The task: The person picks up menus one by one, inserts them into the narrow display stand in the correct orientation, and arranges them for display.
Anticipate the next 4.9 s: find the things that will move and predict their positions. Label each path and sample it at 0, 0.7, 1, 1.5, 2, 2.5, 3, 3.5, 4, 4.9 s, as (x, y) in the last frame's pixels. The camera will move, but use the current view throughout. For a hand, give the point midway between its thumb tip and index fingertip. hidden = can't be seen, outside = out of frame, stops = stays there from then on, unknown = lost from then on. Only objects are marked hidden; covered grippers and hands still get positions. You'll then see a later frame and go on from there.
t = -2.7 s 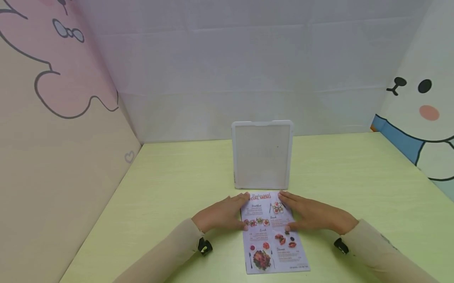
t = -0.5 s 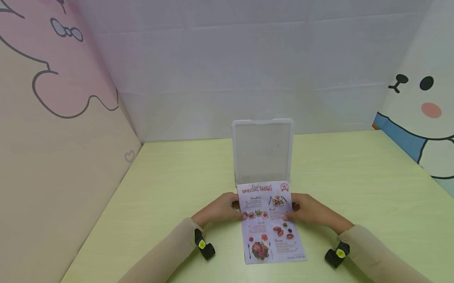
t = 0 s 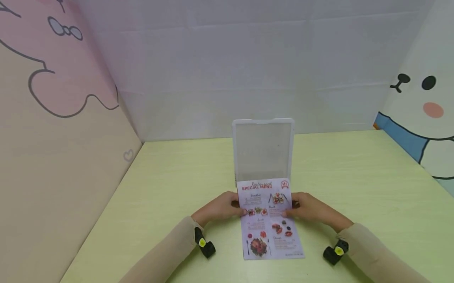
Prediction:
printed restaurant menu sheet: (268, 218) (268, 211) (268, 209) (266, 200) (266, 187) (265, 176) (265, 161) (264, 147) (263, 132) (264, 105)
left hand: (248, 211) (248, 205) (248, 201) (247, 189) (247, 178) (246, 167) (247, 159) (244, 149) (243, 135) (240, 115)
right hand: (279, 212) (280, 207) (281, 204) (280, 193) (280, 185) (279, 181) (280, 168) (280, 152) (282, 144) (284, 118)

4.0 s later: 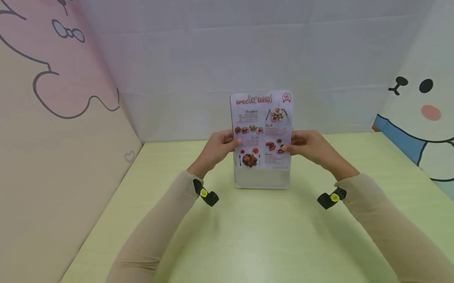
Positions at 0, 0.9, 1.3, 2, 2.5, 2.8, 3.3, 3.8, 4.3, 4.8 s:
printed restaurant menu sheet: (262, 134) (263, 108) (261, 102) (259, 88) (260, 89) (261, 89) (260, 90) stops
left hand: (242, 137) (239, 117) (237, 109) (233, 95) (233, 92) (233, 92) (233, 95) (231, 98) (232, 100) (233, 102)
right hand: (281, 146) (283, 120) (282, 113) (283, 97) (283, 95) (283, 96) stops

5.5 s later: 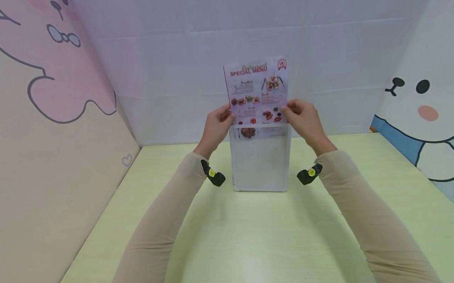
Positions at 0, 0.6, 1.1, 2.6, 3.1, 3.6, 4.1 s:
printed restaurant menu sheet: (259, 101) (260, 104) (262, 105) (262, 108) (262, 108) stops

